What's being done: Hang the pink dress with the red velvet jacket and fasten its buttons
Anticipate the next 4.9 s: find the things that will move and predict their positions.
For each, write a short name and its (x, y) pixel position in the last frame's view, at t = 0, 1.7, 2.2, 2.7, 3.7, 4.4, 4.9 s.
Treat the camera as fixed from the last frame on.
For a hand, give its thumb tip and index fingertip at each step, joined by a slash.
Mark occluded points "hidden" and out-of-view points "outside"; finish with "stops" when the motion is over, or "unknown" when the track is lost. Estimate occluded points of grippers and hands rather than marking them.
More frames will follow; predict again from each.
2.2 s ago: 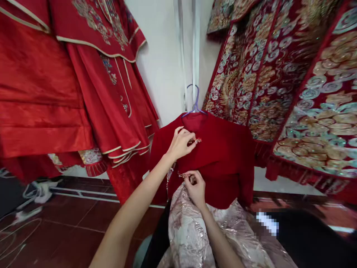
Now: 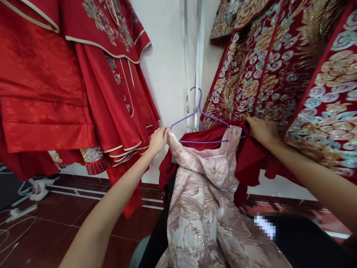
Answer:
red velvet jacket: (204, 138) (164, 179) stops
pink brocade dress: (201, 205) (201, 213) (200, 220) (201, 220) (202, 220) (201, 214) (199, 209)
left hand: (168, 130)/(168, 130) (178, 153)/(180, 152) (179, 159)/(179, 158) (177, 160)/(178, 158) (180, 160)/(181, 159) (182, 158)/(184, 156) (155, 139)/(157, 139)

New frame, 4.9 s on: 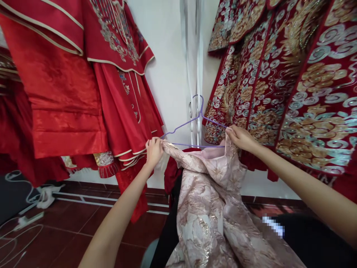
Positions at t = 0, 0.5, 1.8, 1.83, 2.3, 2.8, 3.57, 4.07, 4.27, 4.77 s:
red velvet jacket: (172, 173) (172, 173) hidden hidden (172, 161) (198, 143) (204, 136) (203, 138) (204, 139) (206, 138)
pink brocade dress: (208, 206) (211, 205) (211, 199) stops

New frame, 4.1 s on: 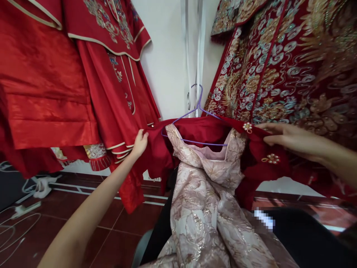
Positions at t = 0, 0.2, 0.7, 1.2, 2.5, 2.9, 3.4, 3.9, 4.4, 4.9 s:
red velvet jacket: (200, 132) (201, 134) (203, 132) (205, 133) (215, 155) (210, 157) (208, 157) (208, 157) (208, 158) (207, 155)
left hand: (148, 132)/(148, 131) (162, 135)/(157, 131) (165, 119)/(165, 124) (180, 135)/(175, 134) (193, 141)/(188, 138) (196, 143)/(194, 139) (196, 142)/(197, 140) (200, 144)/(199, 142) (201, 143)/(201, 142) (197, 139)/(201, 142)
right hand: (261, 139)/(254, 132) (248, 138)/(244, 133) (249, 120)/(247, 115) (247, 142)/(253, 138) (207, 144)/(208, 140) (204, 144)/(204, 143) (207, 143)/(205, 141) (205, 141)/(203, 139) (204, 141)/(205, 134) (202, 149)/(208, 138)

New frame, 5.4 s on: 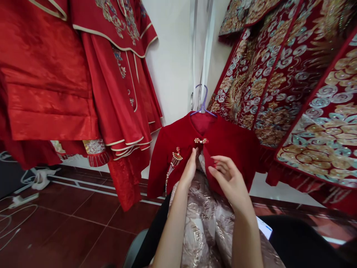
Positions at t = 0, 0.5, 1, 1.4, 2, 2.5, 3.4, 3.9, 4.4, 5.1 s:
left hand: (194, 149)/(201, 148) (171, 154)/(174, 154) (175, 156)/(178, 153) (181, 156)/(179, 152) (176, 156)/(175, 153) unknown
right hand: (211, 168)/(215, 160) (187, 169)/(187, 162) (184, 160)/(182, 154) (184, 159)/(182, 154) (188, 161)/(188, 154) (199, 177)/(197, 175) (183, 174)/(184, 173) (184, 174)/(183, 173) (185, 174)/(184, 173) (190, 174)/(189, 173)

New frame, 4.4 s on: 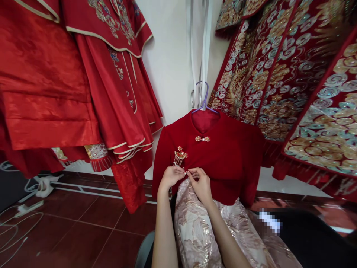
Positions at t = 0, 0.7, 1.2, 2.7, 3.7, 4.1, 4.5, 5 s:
red velvet jacket: (208, 155) (209, 155) (209, 155) (209, 155) (211, 156) (214, 155) (213, 157) (215, 158)
left hand: (186, 175)/(184, 172) (184, 175)/(185, 171) (189, 176)/(185, 174) (184, 153)/(185, 152) (206, 141)/(203, 141) (205, 141)/(203, 141) stops
right hand: (190, 173)/(189, 172) (195, 173)/(194, 172) (193, 176)/(191, 172) (198, 179)/(202, 176) (207, 182)/(212, 179) (209, 183)/(216, 180) (209, 197)/(212, 187) (208, 190)/(208, 189)

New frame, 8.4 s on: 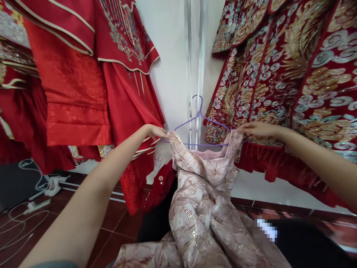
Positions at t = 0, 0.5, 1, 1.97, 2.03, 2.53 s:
pink brocade dress: (201, 203) (204, 205) (205, 205) (204, 205) (204, 207) (205, 213)
right hand: (238, 131)/(235, 133) (237, 131)/(236, 130) (234, 132)/(233, 131) (240, 137)/(236, 137) (238, 139)/(234, 138) (254, 156)/(252, 153)

